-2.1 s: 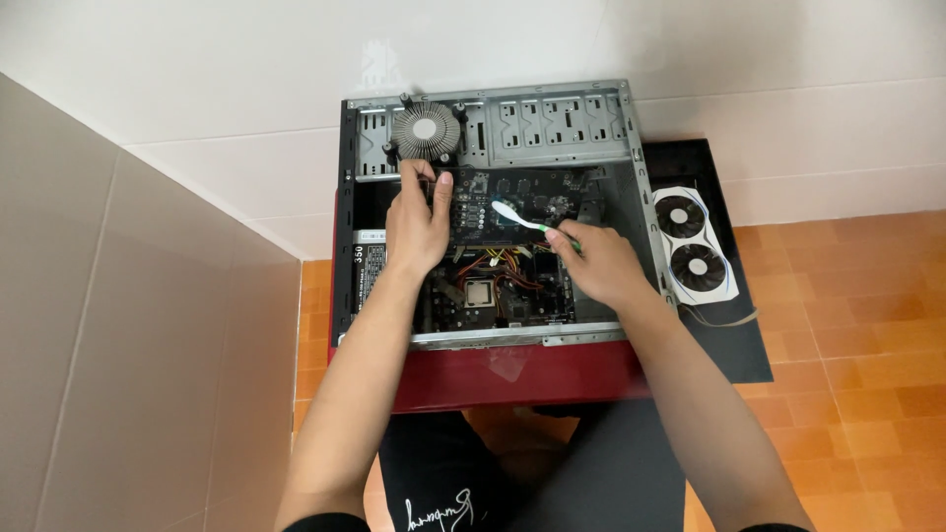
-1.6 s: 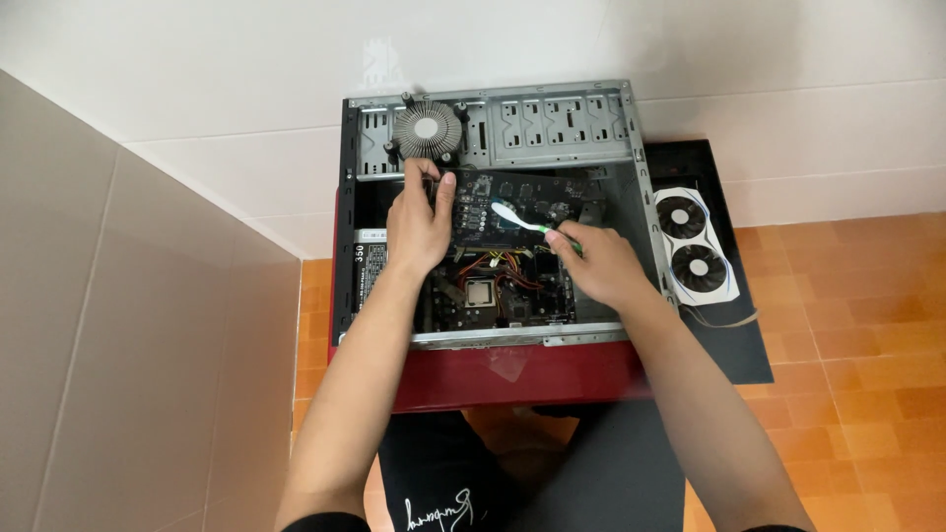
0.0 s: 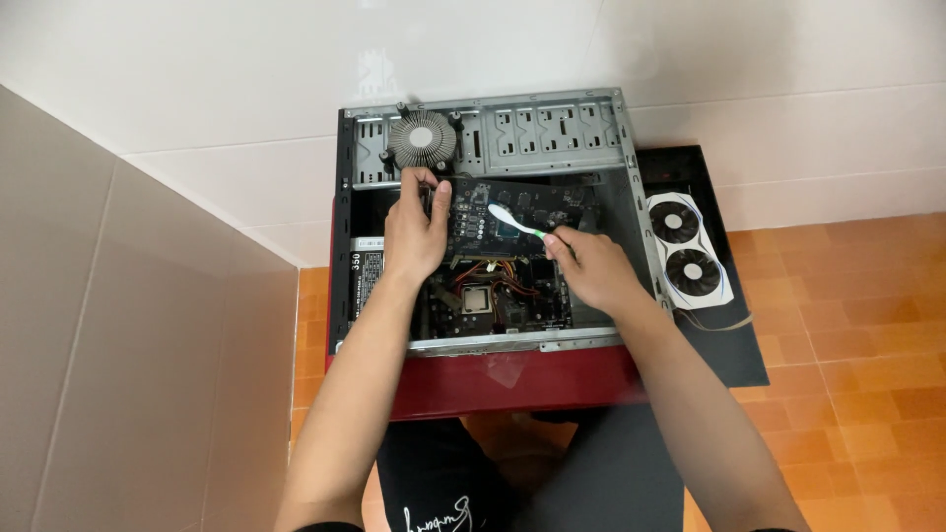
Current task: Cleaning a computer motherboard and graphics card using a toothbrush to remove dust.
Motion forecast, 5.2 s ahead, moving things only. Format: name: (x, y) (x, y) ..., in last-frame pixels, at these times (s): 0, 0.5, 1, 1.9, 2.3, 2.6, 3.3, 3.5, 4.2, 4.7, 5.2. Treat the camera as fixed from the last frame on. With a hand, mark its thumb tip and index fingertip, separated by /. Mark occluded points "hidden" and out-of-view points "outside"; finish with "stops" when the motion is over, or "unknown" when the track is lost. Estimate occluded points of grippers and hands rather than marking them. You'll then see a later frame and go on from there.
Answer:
black graphics card with metal bracket: (511, 217) (511, 218) (510, 217) (508, 217) (506, 218) (506, 219) (509, 217) (509, 234) (531, 249) (534, 210) (533, 214)
white and green toothbrush: (538, 233) (539, 230) (538, 230) (536, 232) (546, 223) (541, 227) (544, 222) (548, 221) (573, 202) (612, 196) (600, 189)
left hand: (442, 184)/(434, 188) (442, 185)/(434, 188) (444, 186)/(435, 188) (442, 185)/(433, 187) (441, 185)/(431, 187) (441, 185)/(431, 187) (446, 186)/(435, 185) (459, 194)/(451, 191) (524, 215)/(533, 180) (518, 209)/(512, 154) (503, 211)/(516, 198)
right hand: (556, 238)/(555, 262) (560, 236)/(558, 262) (557, 237)/(556, 261) (560, 236)/(555, 261) (562, 233)/(561, 257) (560, 234)/(561, 261) (564, 231)/(563, 259) (547, 239)/(566, 260) (542, 243)/(572, 243) (564, 218)/(597, 237) (569, 222)/(582, 223)

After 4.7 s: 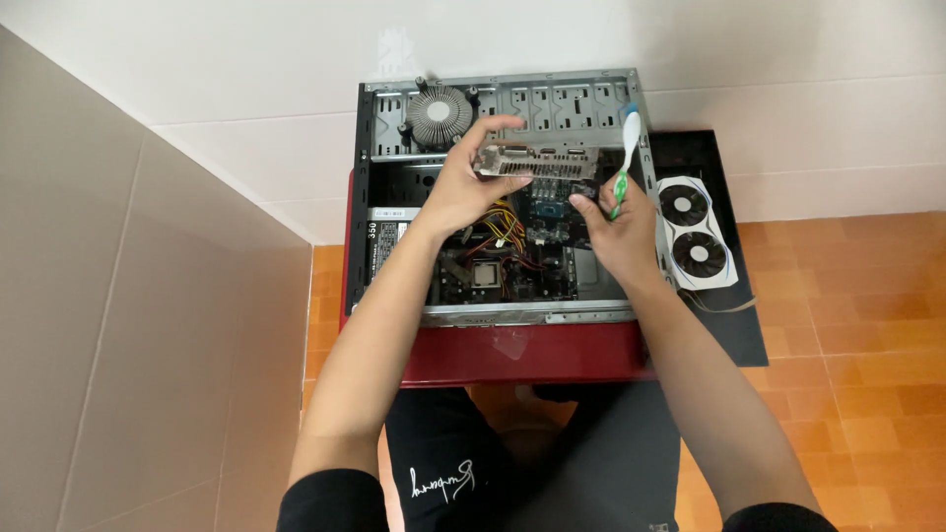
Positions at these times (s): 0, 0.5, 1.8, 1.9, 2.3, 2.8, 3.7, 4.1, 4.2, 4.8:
black graphics card with metal bracket: (547, 183) (545, 188) (530, 178) stops
white and green toothbrush: (624, 171) (612, 165) (550, 205) (551, 200) stops
left hand: (531, 181)/(527, 125) (516, 184)/(529, 171) (497, 180)/(515, 162) (498, 182)/(514, 163) (501, 180)/(514, 160) (501, 177)/(511, 158) stops
right hand: (575, 193)/(608, 212) (580, 197)/(593, 198) (561, 208)/(562, 242) (561, 205)/(569, 241) (564, 203)/(576, 244) stops

